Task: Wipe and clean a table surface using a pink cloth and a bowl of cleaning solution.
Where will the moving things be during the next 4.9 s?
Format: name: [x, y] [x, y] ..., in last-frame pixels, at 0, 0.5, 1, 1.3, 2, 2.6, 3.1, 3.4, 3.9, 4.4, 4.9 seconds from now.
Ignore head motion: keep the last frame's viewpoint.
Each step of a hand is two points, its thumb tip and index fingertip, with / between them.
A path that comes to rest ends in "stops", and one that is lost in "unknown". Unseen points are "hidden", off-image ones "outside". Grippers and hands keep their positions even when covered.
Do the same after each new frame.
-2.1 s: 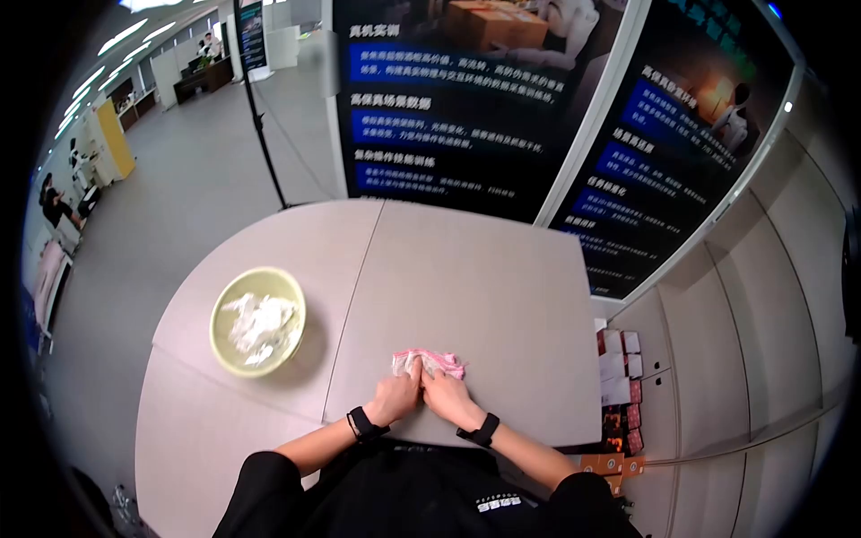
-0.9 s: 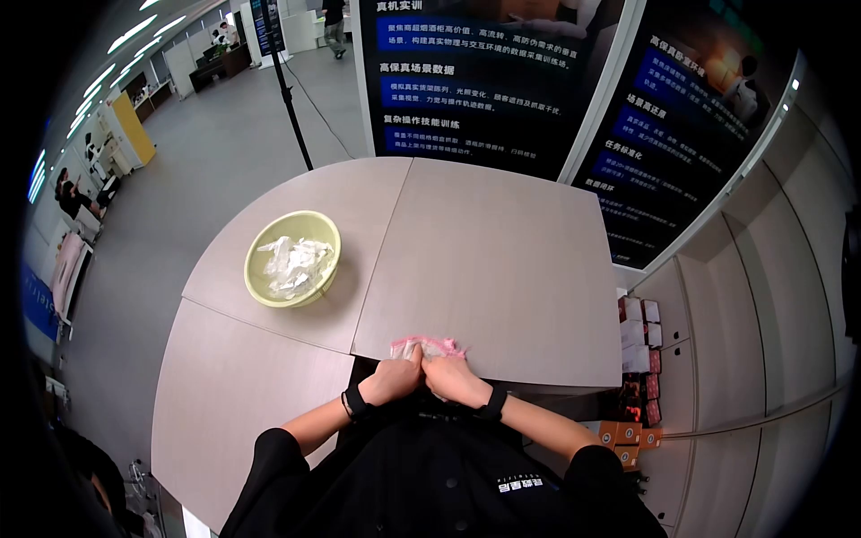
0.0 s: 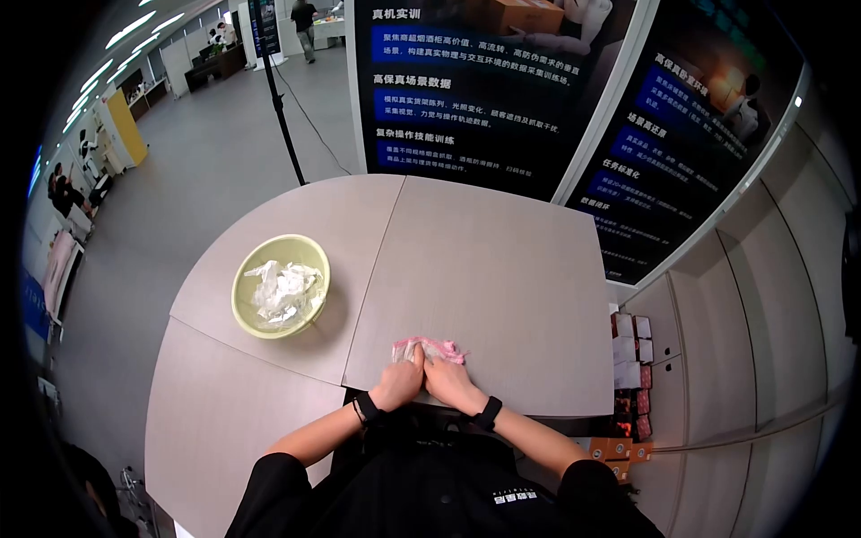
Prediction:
pink and white cloth: [428, 351] [426, 351] [427, 343] [429, 326] [443, 283] [451, 277] [450, 258] [453, 245] [455, 219] [458, 227] [460, 239]
left hand: [417, 369]/[416, 339] [416, 366]/[416, 339] [420, 365]/[416, 332] [422, 346]/[416, 315] [433, 299]/[432, 268] [440, 295]/[441, 265] [440, 272]/[440, 246] [442, 257]/[443, 232] [446, 229]/[446, 209] [445, 238]/[448, 217] [447, 249]/[450, 226]
right hand: [429, 371]/[424, 350] [427, 370]/[423, 348] [428, 363]/[424, 342] [429, 344]/[426, 329] [439, 298]/[438, 285] [449, 293]/[447, 271] [447, 272]/[448, 249] [449, 257]/[449, 236] [452, 231]/[451, 212] [455, 238]/[453, 220] [457, 250]/[456, 231]

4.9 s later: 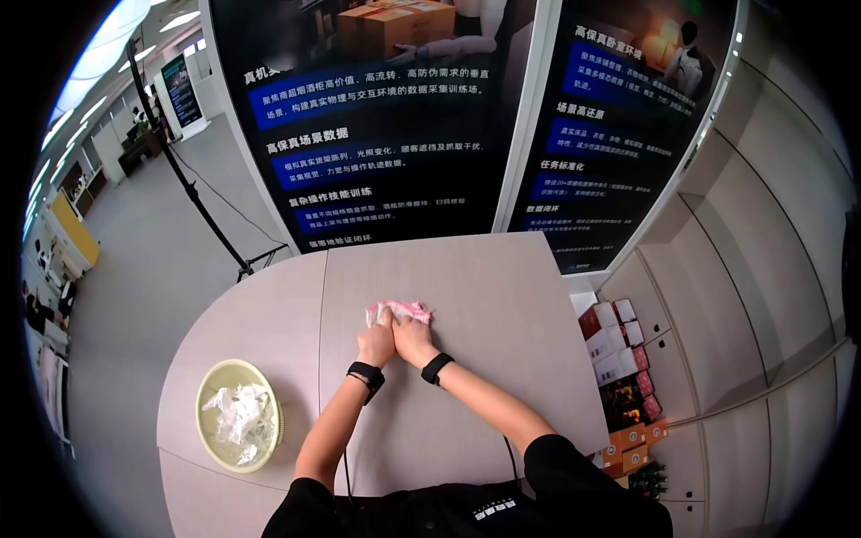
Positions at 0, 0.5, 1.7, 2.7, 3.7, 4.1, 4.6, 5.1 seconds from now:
pink and white cloth: [398, 313] [398, 316] [421, 359] [392, 458] [396, 398] [396, 362] [390, 316] [380, 268]
left hand: [388, 328]/[384, 301] [389, 330]/[385, 305] [402, 396]/[394, 371] [383, 489]/[375, 462] [389, 423]/[376, 390] [390, 384]/[375, 354] [381, 336]/[370, 308] [371, 278]/[367, 258]
right hand: [398, 327]/[392, 305] [398, 328]/[393, 308] [411, 396]/[404, 385] [401, 482]/[394, 471] [399, 416]/[386, 394] [396, 379]/[391, 367] [387, 332]/[379, 310] [379, 280]/[369, 260]

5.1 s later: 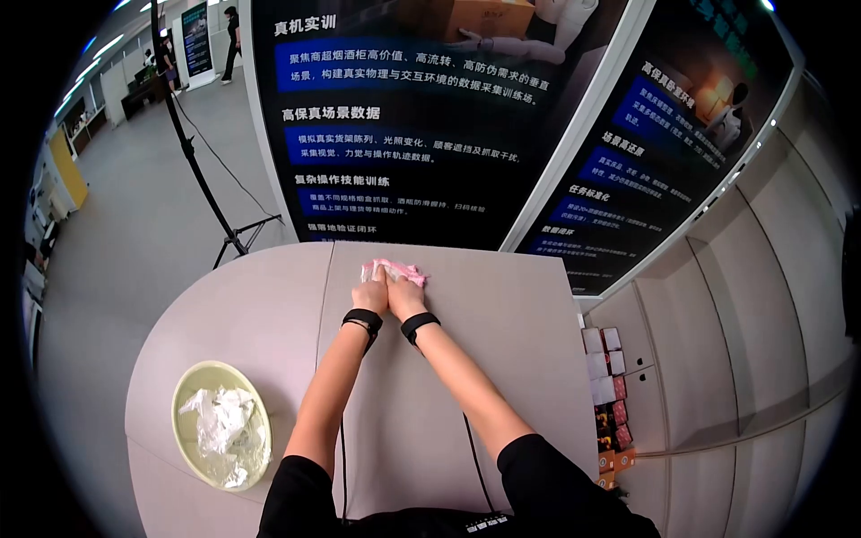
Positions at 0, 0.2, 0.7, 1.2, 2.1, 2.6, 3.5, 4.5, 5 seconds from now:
pink and white cloth: [393, 273] [389, 256] [379, 248] [387, 395] [367, 476] [340, 492] [353, 394] [367, 246] [440, 263]
left hand: [382, 283]/[379, 260] [377, 266]/[375, 247] [368, 260]/[364, 240] [373, 420]/[366, 390] [361, 498]/[346, 472] [342, 515]/[319, 490] [348, 416]/[331, 383] [354, 258]/[354, 236] [431, 276]/[426, 250]
right hand: [390, 287]/[382, 263] [387, 270]/[379, 249] [377, 259]/[369, 244] [396, 414]/[378, 391] [376, 496]/[360, 476] [351, 508]/[331, 490] [354, 414]/[343, 391] [365, 256]/[360, 241] [435, 267]/[431, 259]

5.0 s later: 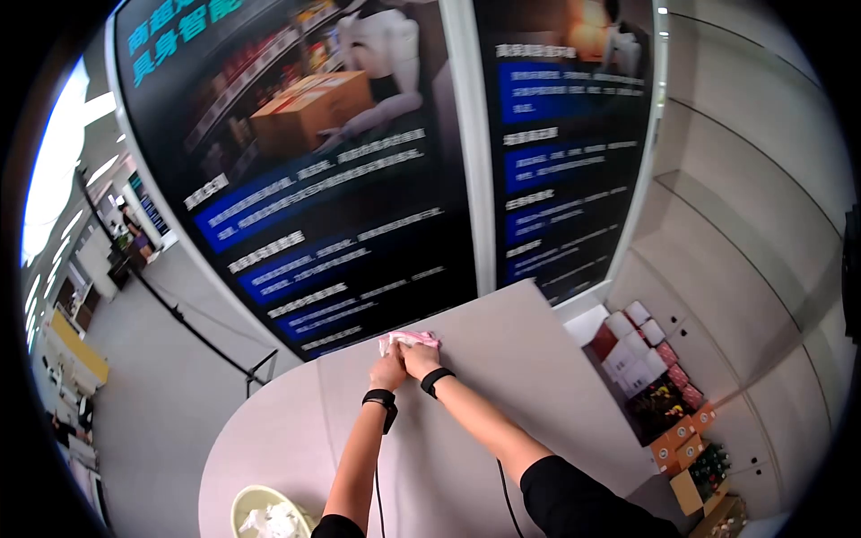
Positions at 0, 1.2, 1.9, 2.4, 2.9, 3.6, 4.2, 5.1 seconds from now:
pink and white cloth: [409, 342] [365, 390] [385, 422] [405, 437] [431, 444] [388, 466] [388, 465] [482, 469]
left hand: [404, 356]/[392, 335] [365, 404]/[349, 386] [380, 441]/[368, 422] [407, 458]/[388, 436] [425, 467]/[409, 444] [389, 484]/[368, 467] [390, 483]/[369, 465] [471, 492]/[461, 465]
right hand: [405, 347]/[401, 341] [373, 404]/[355, 388] [387, 437]/[377, 417] [415, 452]/[400, 433] [435, 457]/[423, 438] [398, 478]/[380, 463] [397, 479]/[380, 463] [485, 489]/[477, 465]

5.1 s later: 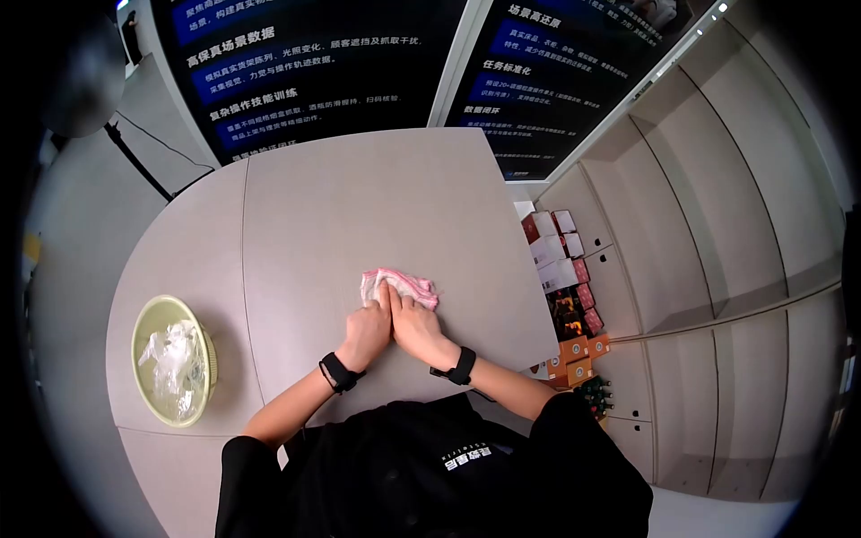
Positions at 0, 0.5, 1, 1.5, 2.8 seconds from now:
pink and white cloth: [398, 288] [314, 331] [352, 345] [489, 307] [504, 291]
left hand: [382, 314]/[378, 279] [307, 360]/[292, 331] [349, 373]/[328, 342] [470, 326]/[474, 294] [494, 320]/[488, 289]
right hand: [397, 313]/[394, 282] [321, 355]/[308, 328] [361, 369]/[344, 344] [482, 329]/[486, 301] [507, 314]/[500, 288]

